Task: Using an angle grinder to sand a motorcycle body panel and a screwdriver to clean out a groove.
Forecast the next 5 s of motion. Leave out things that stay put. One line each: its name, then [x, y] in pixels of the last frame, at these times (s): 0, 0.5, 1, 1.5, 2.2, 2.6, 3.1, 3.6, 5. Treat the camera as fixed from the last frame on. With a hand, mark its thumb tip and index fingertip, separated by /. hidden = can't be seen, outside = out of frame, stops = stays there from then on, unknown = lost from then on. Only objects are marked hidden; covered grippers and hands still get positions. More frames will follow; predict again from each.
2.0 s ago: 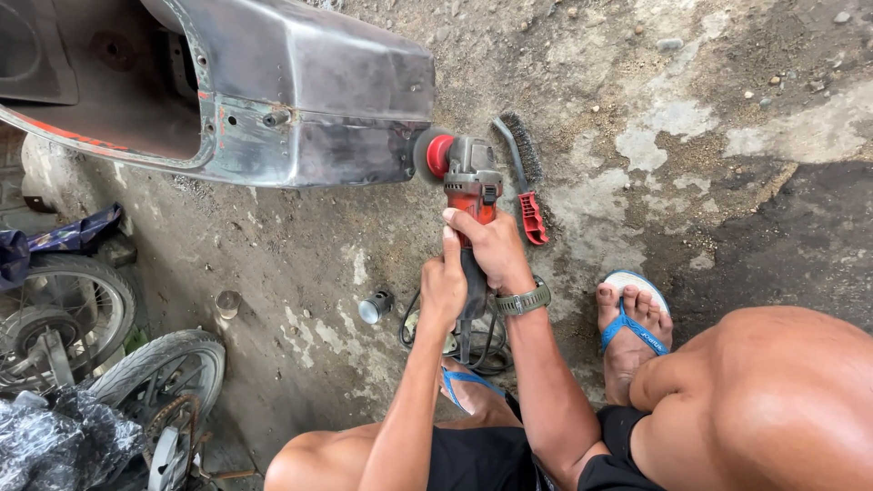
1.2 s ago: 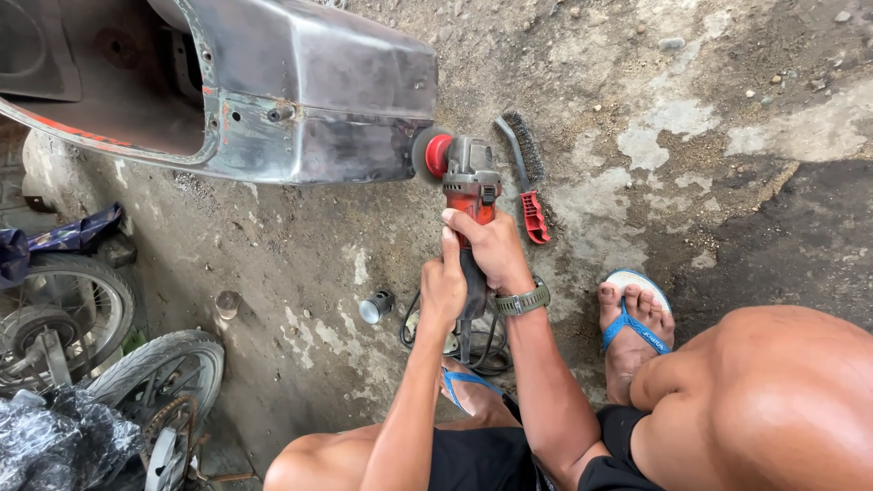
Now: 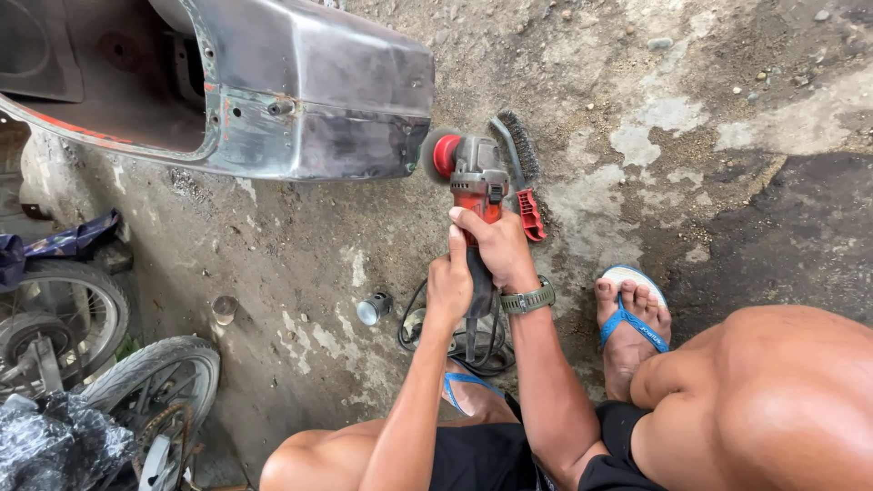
red and grey angle grinder: [477, 198] [501, 194] [488, 224] [469, 232] [458, 227] [457, 223] stops
left hand: [456, 227]/[480, 279] [479, 225]/[492, 272] [460, 258]/[483, 294] [439, 263]/[472, 291] [436, 258]/[458, 298] [436, 254]/[462, 294] stops
right hand: [452, 216]/[459, 220] [475, 207]/[482, 216] [458, 234]/[468, 233] [440, 237]/[450, 240] stops

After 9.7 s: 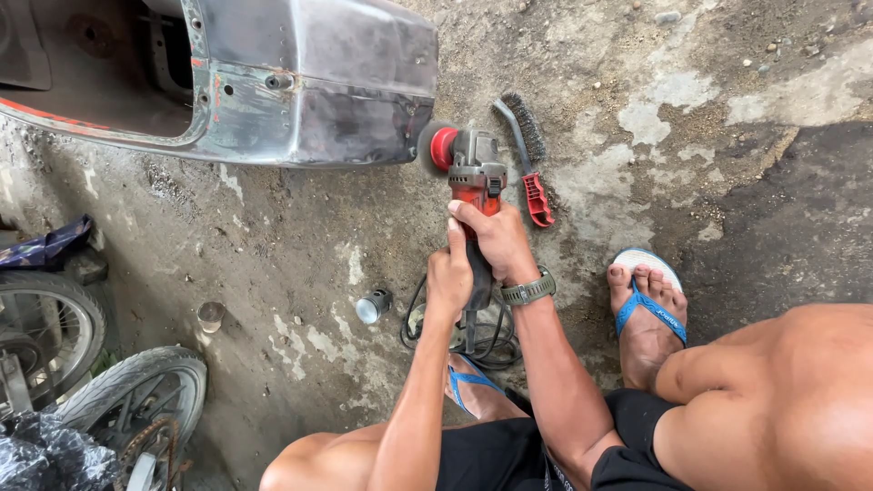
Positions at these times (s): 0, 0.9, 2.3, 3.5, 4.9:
red and grey angle grinder: [475, 192] [472, 200] [474, 196] [481, 198] [468, 214]
left hand: [455, 222]/[477, 270] [453, 232]/[479, 279] [455, 225]/[478, 275] [462, 227]/[482, 275] [449, 245]/[472, 291]
right hand: [450, 207]/[461, 216] [447, 217]/[457, 225] [452, 210]/[460, 220] [457, 213]/[465, 222] [444, 230]/[455, 237]

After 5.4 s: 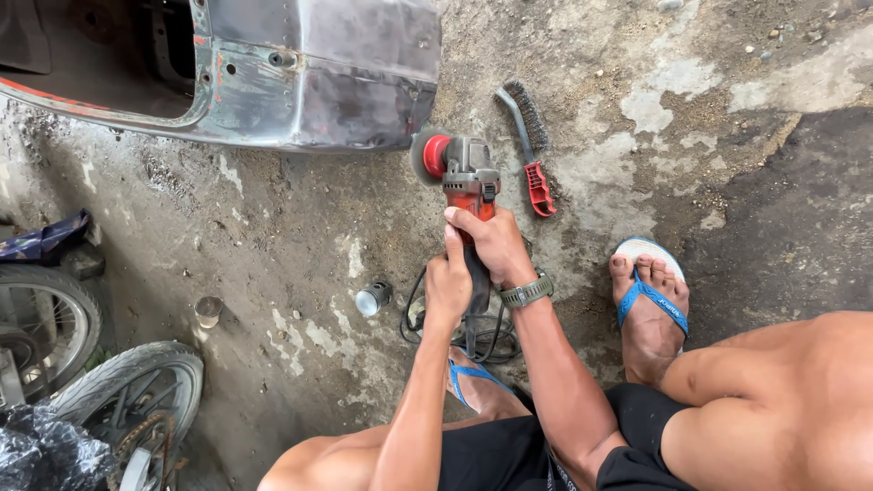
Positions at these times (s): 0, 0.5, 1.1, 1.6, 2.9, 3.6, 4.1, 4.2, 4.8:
red and grey angle grinder: [469, 198] [470, 197] [470, 194] [472, 194] [473, 190] [473, 190] [474, 187] [474, 186] [492, 188]
right hand: [447, 214]/[455, 224] [447, 213]/[457, 222] [447, 209]/[456, 220] [448, 208]/[458, 218] [449, 205]/[459, 214] [450, 205]/[459, 214] [451, 203]/[460, 211] [451, 201]/[459, 211] [466, 198]/[473, 207]

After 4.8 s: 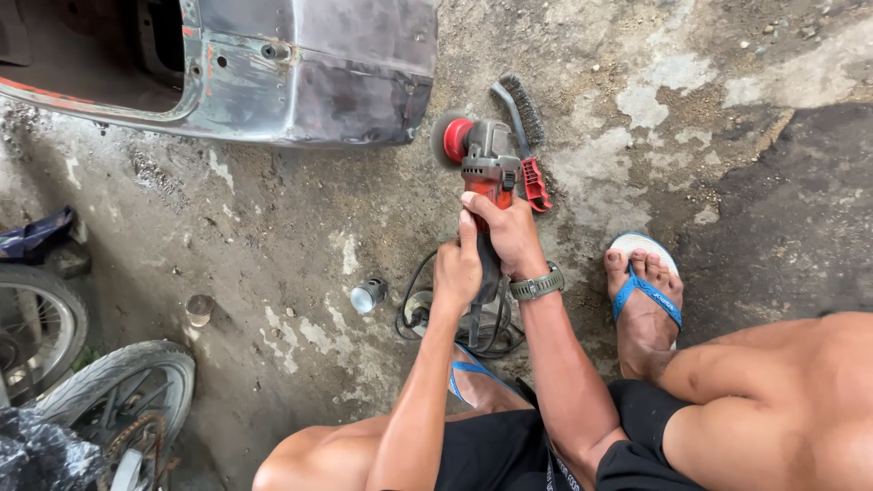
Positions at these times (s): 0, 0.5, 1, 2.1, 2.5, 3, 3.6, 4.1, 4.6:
red and grey angle grinder: [488, 184] [485, 201] [465, 201] [461, 201] [462, 199] stops
left hand: [459, 213]/[483, 261] [458, 232]/[481, 278] [442, 234]/[466, 282] [439, 234]/[464, 273] [441, 232]/[466, 271] stops
right hand: [462, 194]/[470, 203] [458, 215]/[466, 222] [443, 217]/[454, 225] [437, 215]/[449, 223] [437, 215]/[450, 224] [438, 212]/[450, 221] stops

